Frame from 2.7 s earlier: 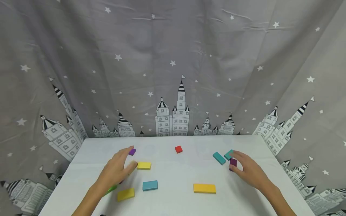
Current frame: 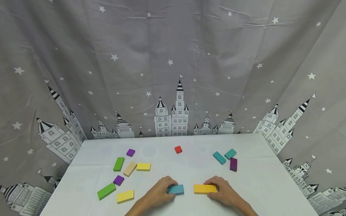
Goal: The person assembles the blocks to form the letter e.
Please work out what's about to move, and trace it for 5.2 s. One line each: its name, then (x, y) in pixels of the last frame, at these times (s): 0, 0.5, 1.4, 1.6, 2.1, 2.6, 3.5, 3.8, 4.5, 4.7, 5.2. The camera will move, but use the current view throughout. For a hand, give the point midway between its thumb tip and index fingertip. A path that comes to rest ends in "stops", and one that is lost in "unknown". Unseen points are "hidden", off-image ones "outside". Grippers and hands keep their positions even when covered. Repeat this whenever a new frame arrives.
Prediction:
long orange-yellow block: (205, 189) (206, 189) (200, 190) stops
left hand: (170, 190) (173, 192) (174, 192) (173, 192) (173, 192) (174, 192) (176, 191) (181, 199) stops
right hand: (198, 189) (198, 189) (192, 190) (191, 190) (189, 190) stops

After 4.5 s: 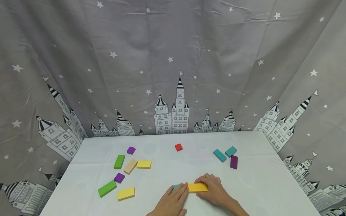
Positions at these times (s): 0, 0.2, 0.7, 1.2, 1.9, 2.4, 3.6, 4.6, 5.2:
dark purple rectangular block: (234, 162) (234, 162) (234, 162) (234, 162) (234, 161) (234, 163) (206, 174) stops
right hand: (188, 188) (188, 188) (189, 186) (215, 166) (227, 161) (228, 163) (199, 174) (200, 175) (201, 176)

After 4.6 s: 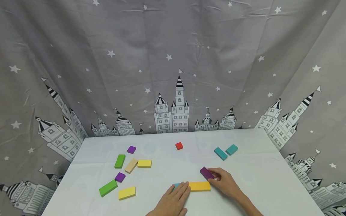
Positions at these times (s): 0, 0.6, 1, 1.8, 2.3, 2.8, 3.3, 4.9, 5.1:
teal block: (221, 154) (221, 154) (221, 154) (221, 154) (221, 154) (221, 154) (218, 154) (196, 162) (196, 163)
right hand: (201, 174) (202, 175) (202, 175) (212, 162) (217, 154) (216, 154) (213, 155) (191, 162) (191, 163)

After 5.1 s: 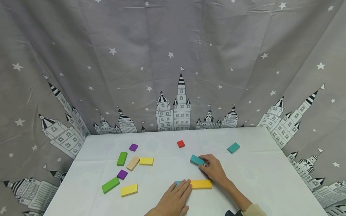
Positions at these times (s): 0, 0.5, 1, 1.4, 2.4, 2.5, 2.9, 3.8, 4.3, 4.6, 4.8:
right hand: (193, 161) (192, 162) (191, 163) (192, 163) (192, 163) (192, 163) (192, 163) (205, 154) (228, 143) stops

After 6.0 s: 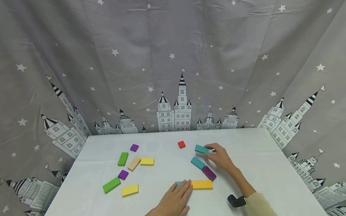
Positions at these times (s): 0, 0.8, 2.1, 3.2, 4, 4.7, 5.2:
teal block: (202, 149) (186, 156) (185, 159) stops
right hand: (198, 150) (182, 155) (181, 158) (181, 159) (181, 158) (182, 157) (194, 158)

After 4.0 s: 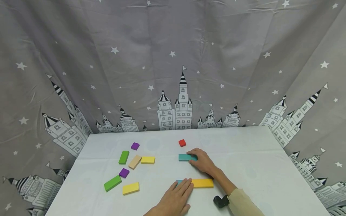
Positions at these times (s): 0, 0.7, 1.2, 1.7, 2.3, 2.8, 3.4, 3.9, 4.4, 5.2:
short yellow block: (148, 160) (148, 160) (148, 160) (148, 160) (148, 160) (148, 160) (149, 159) (158, 159) (167, 160) (171, 160)
right hand: (181, 157) (182, 156) (195, 156) (197, 168) unknown

